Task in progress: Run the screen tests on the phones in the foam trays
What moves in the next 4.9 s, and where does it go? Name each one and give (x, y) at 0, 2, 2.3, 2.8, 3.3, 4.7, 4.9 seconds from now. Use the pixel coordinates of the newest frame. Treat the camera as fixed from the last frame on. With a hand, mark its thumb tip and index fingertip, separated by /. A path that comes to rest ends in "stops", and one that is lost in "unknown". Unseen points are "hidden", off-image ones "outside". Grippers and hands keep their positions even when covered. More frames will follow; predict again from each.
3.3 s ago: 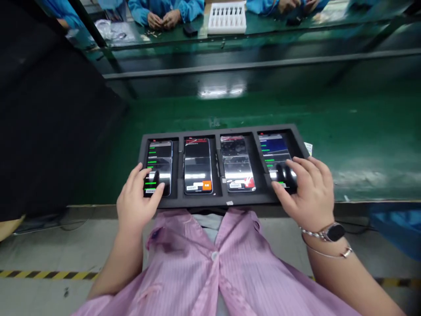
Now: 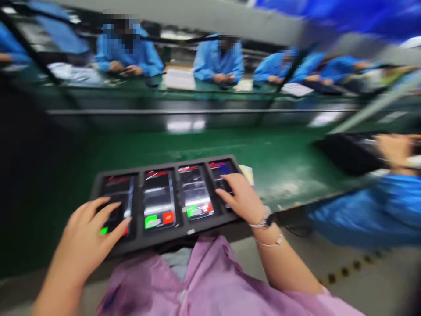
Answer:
left hand: (125, 217)/(120, 209) (108, 249)/(95, 226) (107, 246)/(94, 227) (105, 248)/(96, 233) (106, 240)/(83, 223) (162, 221)/(149, 199) (163, 232)/(150, 206)
right hand: (216, 190)/(218, 182) (222, 219)/(225, 198) (228, 206)/(237, 180) (222, 204)/(231, 182) (222, 202)/(227, 185) (197, 204)/(201, 188) (199, 214)/(201, 193)

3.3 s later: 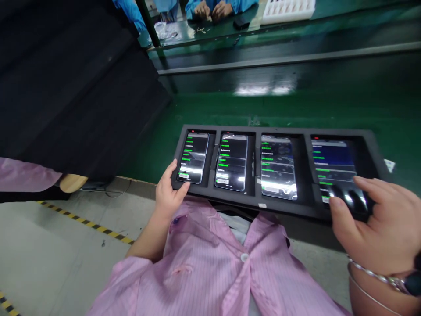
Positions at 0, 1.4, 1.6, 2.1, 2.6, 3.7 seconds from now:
left hand: (187, 182)/(174, 163) (232, 186)/(221, 162) (232, 196)/(221, 168) (236, 195)/(224, 166) (194, 176)/(180, 157) (186, 176)/(176, 159)
right hand: (323, 197)/(347, 177) (281, 186)/(286, 169) (283, 197)/(286, 175) (267, 195)/(280, 165) (264, 197)/(277, 162) (322, 202)/(347, 181)

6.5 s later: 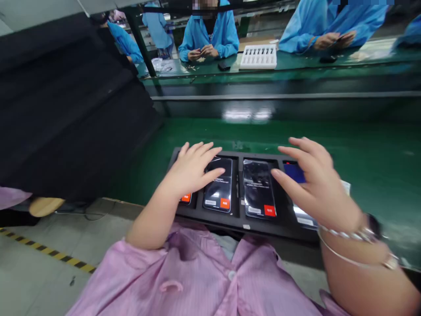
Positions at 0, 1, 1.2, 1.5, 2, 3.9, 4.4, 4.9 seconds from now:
left hand: (221, 171)/(219, 152) (219, 163)/(216, 156) (223, 165)/(220, 157) (225, 262)/(229, 266) (220, 290)/(222, 286) (199, 232)/(197, 224) (209, 217)/(207, 200) (174, 207)/(171, 191)
right hand: (277, 178)/(279, 154) (274, 155)/(279, 151) (279, 157)/(281, 151) (250, 258)/(239, 253) (246, 291)/(246, 290) (259, 253)/(261, 248) (250, 228)/(254, 206) (294, 242)/(314, 215)

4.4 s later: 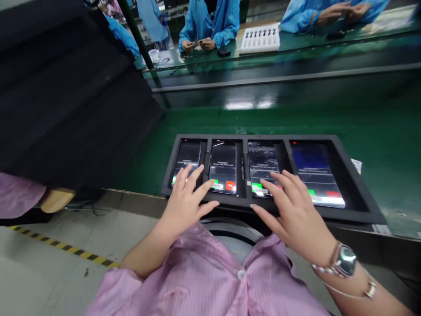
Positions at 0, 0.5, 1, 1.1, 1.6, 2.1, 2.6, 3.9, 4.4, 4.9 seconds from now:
left hand: (216, 199)/(213, 182) (179, 192)/(175, 177) (179, 192)/(172, 177) (179, 193)/(171, 177) (178, 191)/(171, 176) (178, 191)/(170, 175) (178, 191)/(172, 177) (213, 139)/(202, 114) (216, 197)/(211, 171) (227, 183)/(214, 156)
right hand: (258, 206)/(262, 183) (305, 217)/(325, 188) (298, 217)/(334, 186) (299, 216)/(335, 187) (298, 215)/(331, 187) (298, 215)/(334, 188) (297, 216)/(334, 189) (276, 147)/(289, 127) (275, 199)/(275, 178) (259, 188)/(268, 159)

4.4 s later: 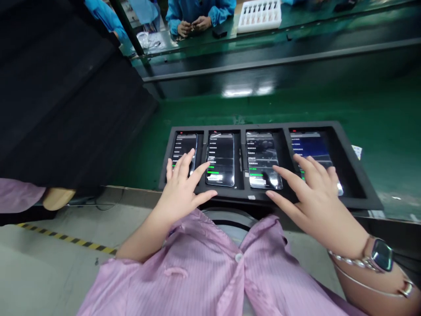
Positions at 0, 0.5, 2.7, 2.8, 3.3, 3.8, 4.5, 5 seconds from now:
black foam tray with four phones: (243, 161) (243, 161) (236, 138) (234, 125) (237, 107) (241, 107) stops
left hand: (213, 190)/(208, 164) (225, 176)/(210, 148) unknown
right hand: (272, 190)/(273, 169) (256, 179)/(265, 149) (254, 165)/(243, 156) (247, 145)/(239, 138) (265, 119)/(258, 115) (304, 179)/(312, 164) (290, 178)/(298, 157) (265, 174)/(268, 156)

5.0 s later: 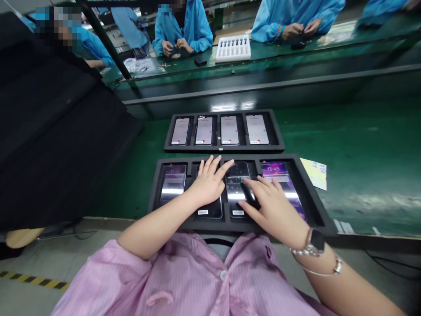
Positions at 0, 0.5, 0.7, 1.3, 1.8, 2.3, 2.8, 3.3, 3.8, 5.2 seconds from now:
left hand: (220, 177)/(229, 158) (171, 137)/(167, 135) (158, 126)/(162, 128) (157, 127)/(157, 128) (166, 139)/(165, 145) (195, 146)/(193, 138) (214, 153)/(209, 143) (207, 149)/(203, 129) (187, 150)/(180, 141) (188, 151)/(178, 138)
right hand: (242, 197)/(244, 178) (273, 138)/(279, 136) (288, 127)/(288, 127) (298, 125)/(295, 121) (278, 143)/(281, 139) (241, 151)/(238, 142) (238, 151)/(235, 144) (271, 147)/(269, 140) (267, 146)/(265, 141) (275, 179)/(264, 171)

